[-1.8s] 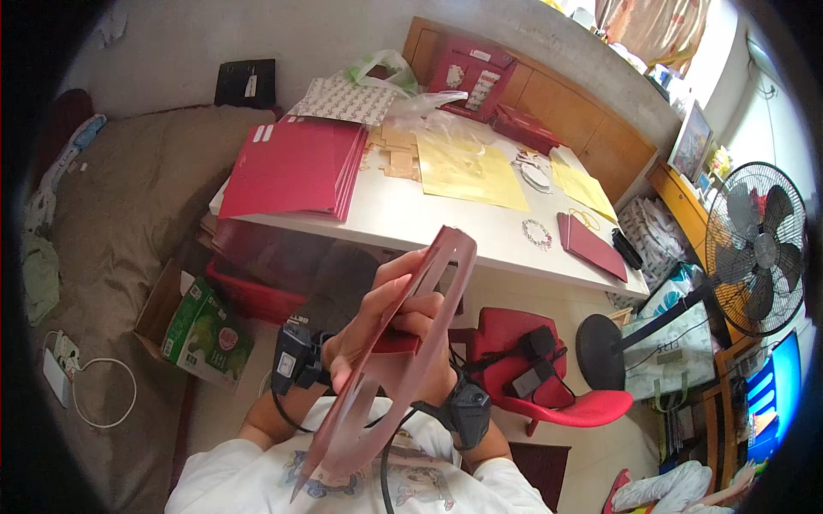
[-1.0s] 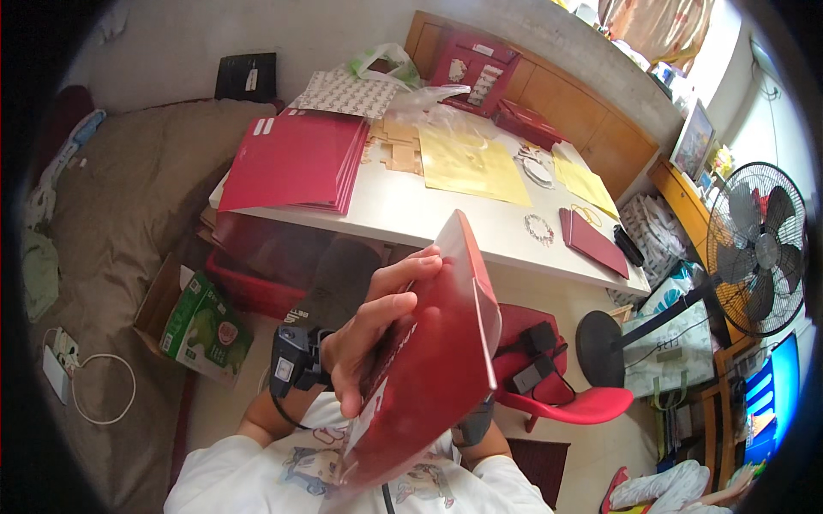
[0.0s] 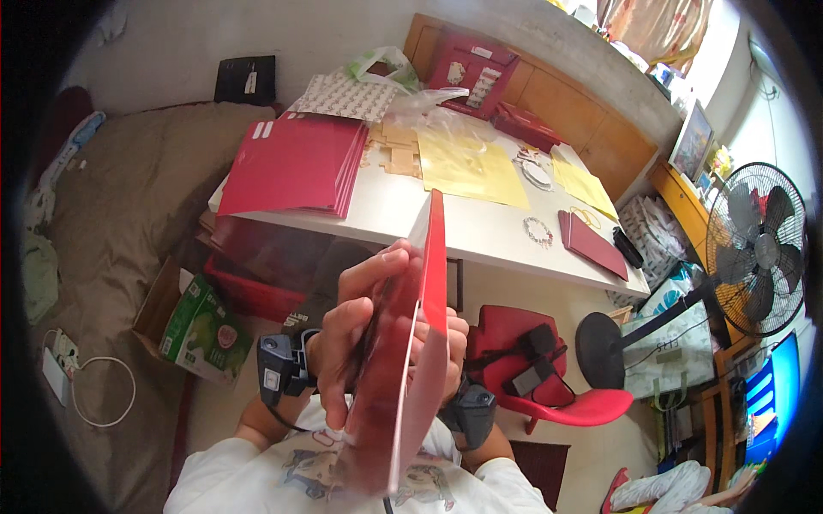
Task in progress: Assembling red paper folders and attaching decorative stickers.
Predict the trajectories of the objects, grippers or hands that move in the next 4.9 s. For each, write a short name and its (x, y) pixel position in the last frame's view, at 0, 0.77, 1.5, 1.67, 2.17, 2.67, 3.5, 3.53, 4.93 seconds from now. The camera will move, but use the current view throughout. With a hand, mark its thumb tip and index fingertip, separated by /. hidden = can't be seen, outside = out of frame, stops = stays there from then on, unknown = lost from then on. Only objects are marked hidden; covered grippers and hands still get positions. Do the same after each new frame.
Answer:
red folder with window cutouts: (405, 341) (379, 346) (456, 274) (477, 258) (475, 266) (450, 264) (431, 254) (429, 254) (436, 249)
right hand: (387, 344)/(394, 337) (388, 345)/(396, 330) (472, 302)/(461, 295) (473, 298)/(465, 289) (447, 314)/(444, 298) (444, 315)/(443, 296) (490, 244)/(487, 232) (488, 243)/(484, 232) (469, 235)/(466, 235)

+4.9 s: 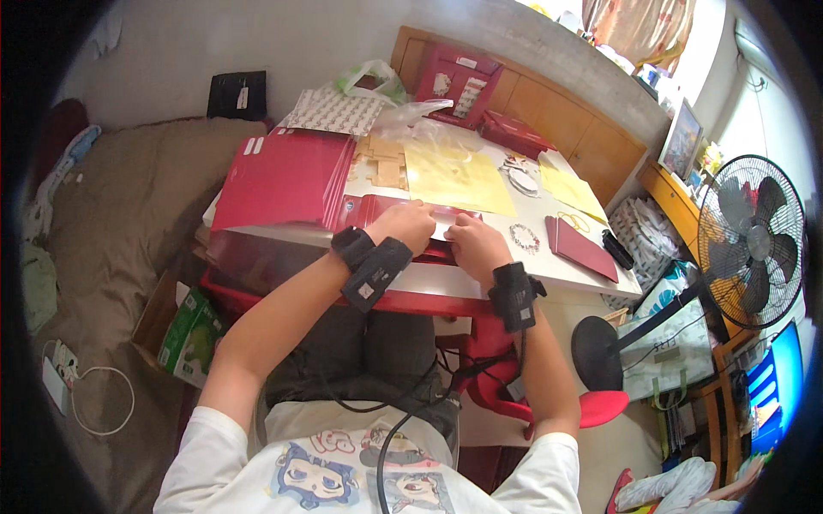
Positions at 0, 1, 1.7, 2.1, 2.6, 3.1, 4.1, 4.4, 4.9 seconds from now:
red folder with window cutouts: (422, 257) (422, 256) (422, 248) (419, 248) (422, 248) (415, 246) (424, 230) (416, 232) (417, 234)
left hand: (422, 237)/(416, 236) (425, 243)/(428, 223) (421, 260)/(426, 242) (417, 257)/(414, 252) (414, 258)/(415, 251) (398, 285)/(406, 274) (404, 259)/(407, 254) (407, 266)/(407, 254) (415, 267)/(426, 227)
right hand: (453, 242)/(451, 242) (456, 247)/(455, 226) (471, 265)/(464, 255) (466, 265)/(466, 260) (468, 257)/(470, 250) (465, 284)/(461, 273) (469, 274)/(471, 274) (461, 270)/(467, 268) (441, 264)/(449, 222)

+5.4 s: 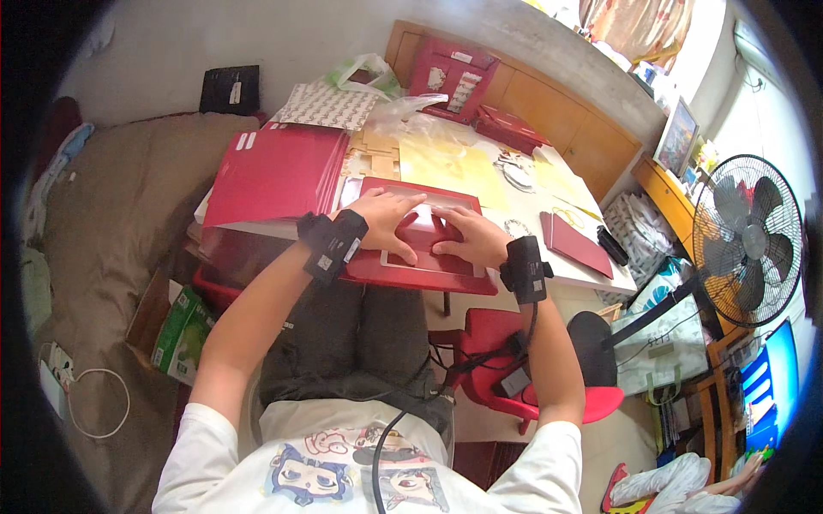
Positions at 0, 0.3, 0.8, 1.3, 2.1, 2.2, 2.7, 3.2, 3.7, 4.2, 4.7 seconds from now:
red card sheet with white back: (274, 175) (274, 175) (274, 175) (274, 175) (274, 175) (274, 175) (277, 171) (278, 171) (273, 168) (267, 162) (353, 245)
left hand: (412, 262)/(419, 195) (408, 235)/(419, 214) (421, 244)/(427, 215) (426, 228)/(435, 207) (273, 230)/(283, 207) (270, 230)/(280, 208) (285, 219)/(294, 206) (282, 211)/(278, 206) (283, 204)/(278, 203) (276, 193)/(270, 184) (328, 288)/(331, 295)
right hand: (436, 253)/(435, 213) (443, 243)/(433, 212) (428, 246)/(430, 199) (433, 245)/(434, 203) (394, 280)/(405, 239) (395, 280)/(406, 238) (394, 297)/(401, 255) (410, 308)/(413, 274) (411, 306)/(416, 272) (407, 303)/(412, 270) (384, 305)/(376, 254)

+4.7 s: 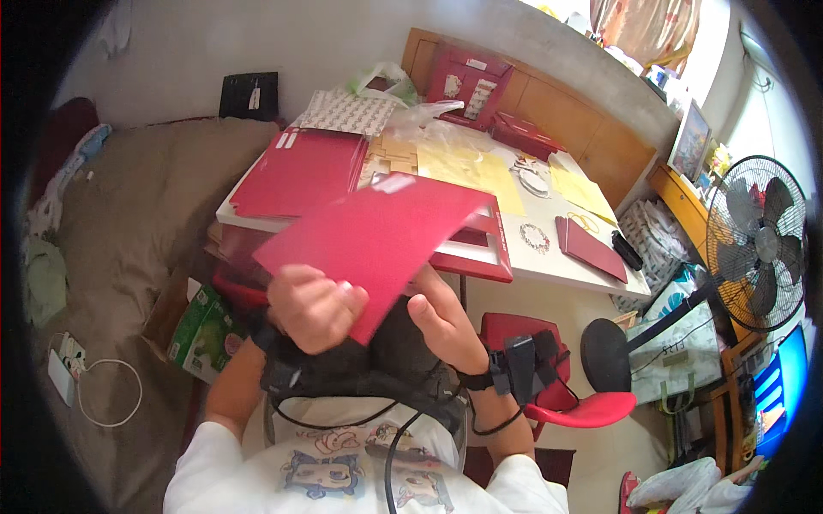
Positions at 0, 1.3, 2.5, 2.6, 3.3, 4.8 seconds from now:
red card sheet with white back: (373, 244) (411, 250) (427, 231) (436, 233) (457, 239) (482, 259)
left hand: (348, 284)/(351, 291) (411, 336)/(446, 253) (381, 267)/(409, 231) (373, 259)/(404, 224) (409, 279)/(432, 237) (443, 345)/(363, 208)
right hand: (401, 301)/(395, 253) (442, 343)/(436, 326) (480, 303)/(474, 273) (486, 302)/(482, 270) (485, 301)/(490, 261) (528, 329)/(539, 294)

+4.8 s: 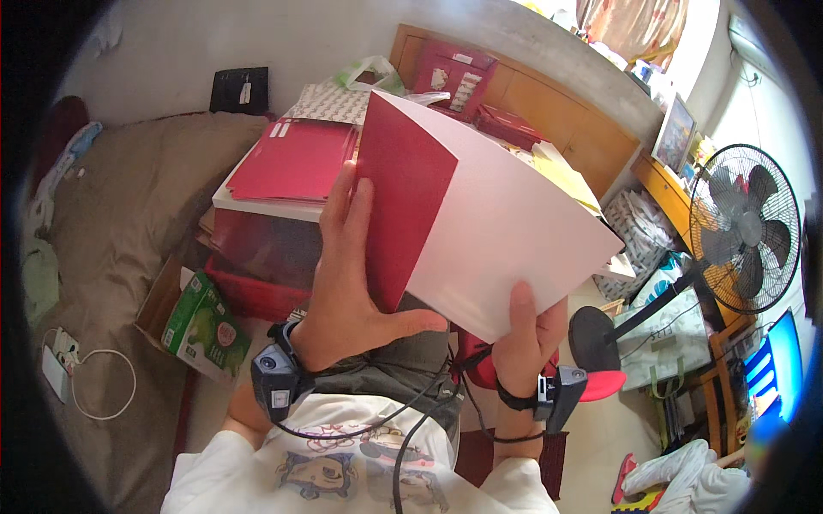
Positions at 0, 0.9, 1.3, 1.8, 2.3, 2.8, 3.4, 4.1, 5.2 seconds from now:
red card sheet with white back: (469, 218) (491, 294) (435, 329) (430, 298) (442, 312) (438, 322) (462, 301) (441, 280) (458, 299)
left hand: (435, 305)/(362, 171) (417, 435)/(397, 324) (339, 430)/(418, 254) (407, 291)/(409, 269) (426, 333)/(428, 317) (407, 320)/(403, 310) (425, 310)/(438, 287) (392, 293)/(407, 272) (413, 309)/(428, 285)
right hand: (514, 287)/(524, 257) (542, 348)/(494, 274) (455, 369)/(481, 274) (437, 320)/(411, 294) (461, 322)/(460, 310) (469, 323)/(476, 315) (461, 326)/(478, 318) (480, 302)/(485, 285) (464, 314)/(468, 303)

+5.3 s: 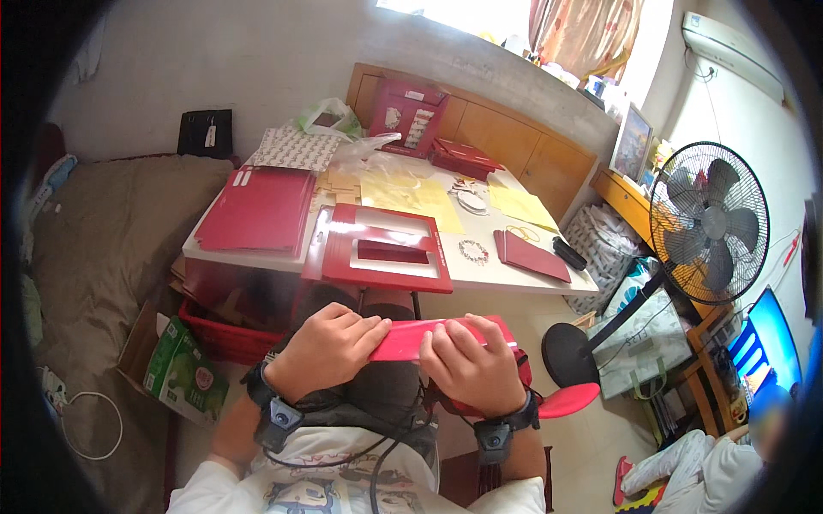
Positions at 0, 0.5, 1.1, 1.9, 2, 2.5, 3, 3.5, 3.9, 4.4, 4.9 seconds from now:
red card sheet with white back: (414, 339) (407, 325) (432, 257) (442, 275) (435, 330) (436, 354) (412, 311) (385, 332) (380, 334) (318, 299) (300, 285)
left hand: (370, 346)/(383, 323) (366, 345)/(369, 317) (399, 281)/(378, 217) (384, 296)/(386, 248) (385, 312)/(398, 262) (411, 359)/(420, 308) (384, 340)/(388, 313) (386, 354)/(397, 331) (374, 352)/(383, 334) (320, 312)/(320, 285) (311, 289)/(307, 265)
right hand: (434, 350)/(438, 339) (465, 340)/(466, 331) (489, 307)/(495, 306) (425, 317)/(449, 298) (416, 322)/(440, 295) (424, 323)/(452, 308) (418, 339)/(409, 324) (401, 345)/(401, 334) (388, 343)/(394, 332) (418, 206)/(420, 199) (355, 198)/(353, 197)

